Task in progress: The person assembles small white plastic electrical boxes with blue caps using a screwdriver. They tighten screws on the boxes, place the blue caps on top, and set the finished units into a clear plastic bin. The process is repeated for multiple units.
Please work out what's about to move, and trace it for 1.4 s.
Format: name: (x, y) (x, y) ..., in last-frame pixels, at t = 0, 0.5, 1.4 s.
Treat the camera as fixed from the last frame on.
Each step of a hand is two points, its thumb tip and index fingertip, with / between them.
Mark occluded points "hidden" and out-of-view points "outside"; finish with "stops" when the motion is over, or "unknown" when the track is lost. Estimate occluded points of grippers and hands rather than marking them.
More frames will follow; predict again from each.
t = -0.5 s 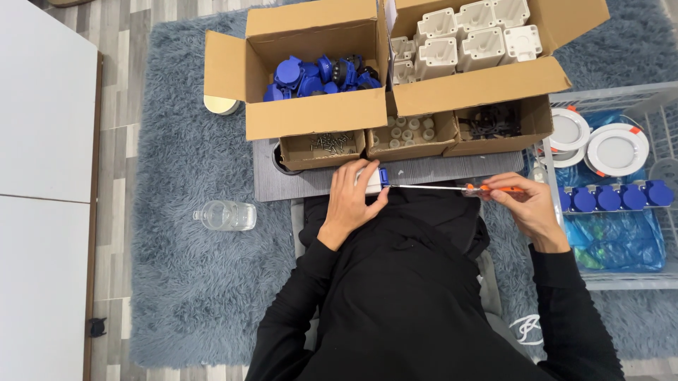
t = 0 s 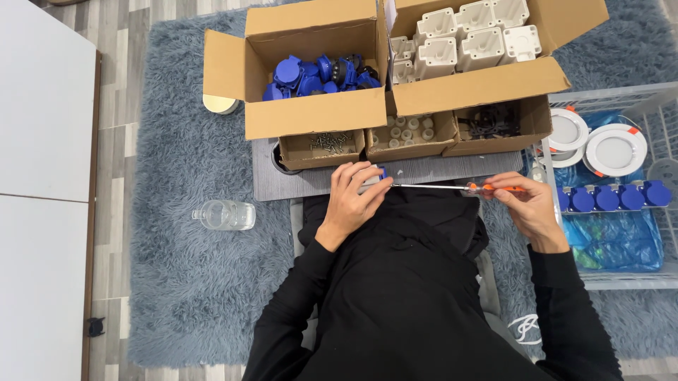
left hand: (386, 188)/(390, 178) (330, 150)/(326, 152) (380, 193)/(382, 171)
right hand: (497, 195)/(494, 187) (501, 194)/(500, 185) (501, 181)/(493, 173)

